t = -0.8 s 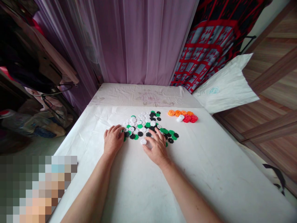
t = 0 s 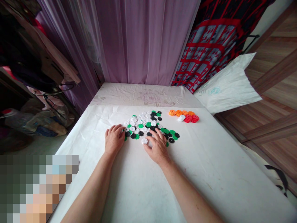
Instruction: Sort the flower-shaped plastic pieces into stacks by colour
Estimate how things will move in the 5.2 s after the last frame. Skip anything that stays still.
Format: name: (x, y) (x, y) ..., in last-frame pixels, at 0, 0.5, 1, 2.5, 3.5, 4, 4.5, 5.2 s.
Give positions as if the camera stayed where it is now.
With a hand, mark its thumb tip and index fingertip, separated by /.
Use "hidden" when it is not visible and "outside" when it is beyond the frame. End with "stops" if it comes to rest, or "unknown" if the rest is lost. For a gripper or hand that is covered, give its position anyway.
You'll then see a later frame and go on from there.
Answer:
white flower-shaped plastic piece: hidden (153, 135) (153, 135) (144, 141) (147, 139) (157, 139) (158, 136) (158, 136)
right hand: (145, 143)/(145, 139) (156, 138)/(154, 136) (154, 138)/(154, 133) (143, 144)/(144, 136) (145, 141)/(146, 139) (154, 136)/(153, 133) (163, 136)/(161, 136) (165, 137)/(160, 135)

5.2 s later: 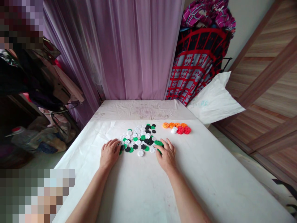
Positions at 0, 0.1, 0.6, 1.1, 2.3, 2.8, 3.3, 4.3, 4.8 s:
white flower-shaped plastic piece: (153, 149) (153, 149) (152, 149) (154, 151) (142, 153) stops
right hand: (159, 150)/(154, 148) (158, 150)/(153, 147) (154, 152)/(152, 149) (151, 151)/(153, 150) (142, 157)/(146, 156) (141, 159)/(144, 158) (155, 149)/(154, 150) (154, 150)/(153, 147) (153, 150)/(153, 148)

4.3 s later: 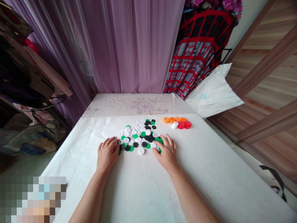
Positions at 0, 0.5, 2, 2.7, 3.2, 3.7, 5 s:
white flower-shaped plastic piece: (154, 146) (154, 146) (142, 150) stops
right hand: (155, 147)/(154, 143) (154, 147)/(154, 144) (149, 146)/(144, 142) (157, 137)/(158, 133) (153, 138)/(154, 134) (154, 137)/(154, 136) (160, 141)/(157, 138)

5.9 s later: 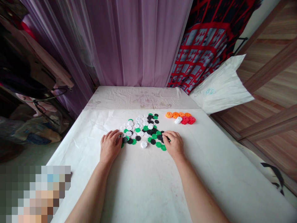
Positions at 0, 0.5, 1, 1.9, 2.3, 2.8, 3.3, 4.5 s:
white flower-shaped plastic piece: hidden (148, 135) (149, 135) (154, 134) (146, 138) (145, 142) stops
left hand: (121, 137)/(122, 134) (121, 137)/(122, 134) (121, 137)/(122, 134) (121, 137)/(123, 134) (124, 137)/(123, 133) (123, 137)/(123, 134) (130, 137)/(127, 128) (122, 130)/(124, 127)
right hand: (164, 135)/(161, 135) (151, 136)/(147, 134) (151, 136)/(149, 135) (154, 135)/(154, 132) (149, 141)/(147, 135) (147, 145)/(143, 140) (159, 132)/(156, 132) (141, 126)/(138, 127)

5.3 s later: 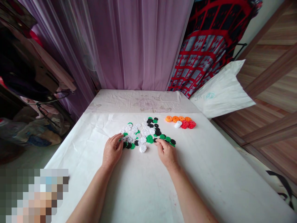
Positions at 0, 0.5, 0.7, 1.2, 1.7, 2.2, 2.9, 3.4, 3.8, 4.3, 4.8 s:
white flower-shaped plastic piece: hidden (149, 143) (149, 143) (149, 142) (149, 142) (148, 145) (143, 148) stops
right hand: (158, 143)/(153, 142) (157, 141)/(153, 138) (157, 143)/(151, 139) (150, 144)/(149, 141) (149, 144)/(149, 141) (146, 145)/(147, 142) (143, 151)/(145, 146) (143, 151)/(144, 148) (151, 142)/(144, 138) (149, 146)/(150, 142) (150, 145)/(152, 144)

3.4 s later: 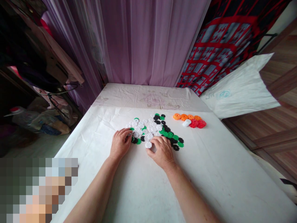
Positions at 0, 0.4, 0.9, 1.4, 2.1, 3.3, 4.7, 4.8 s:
white flower-shaped plastic piece: hidden hidden (155, 140) (157, 141) (149, 143) (149, 144) hidden hidden
white flower-shaped plastic piece: hidden hidden hidden hidden (150, 135) (150, 135) (150, 143) (150, 143)
white flower-shaped plastic piece: hidden hidden hidden (130, 133) hidden (121, 132) stops
left hand: (131, 135)/(133, 132) (130, 135)/(133, 133) (129, 134)/(133, 132) (129, 134)/(132, 131) (134, 138)/(135, 132) (123, 131)/(124, 127) stops
right hand: (148, 147)/(150, 144) (157, 138)/(150, 134) (155, 142)/(156, 138) (156, 141)/(158, 140) (152, 145)/(152, 142) (157, 137)/(153, 134) (151, 145)/(151, 142) (151, 145)/(151, 142)

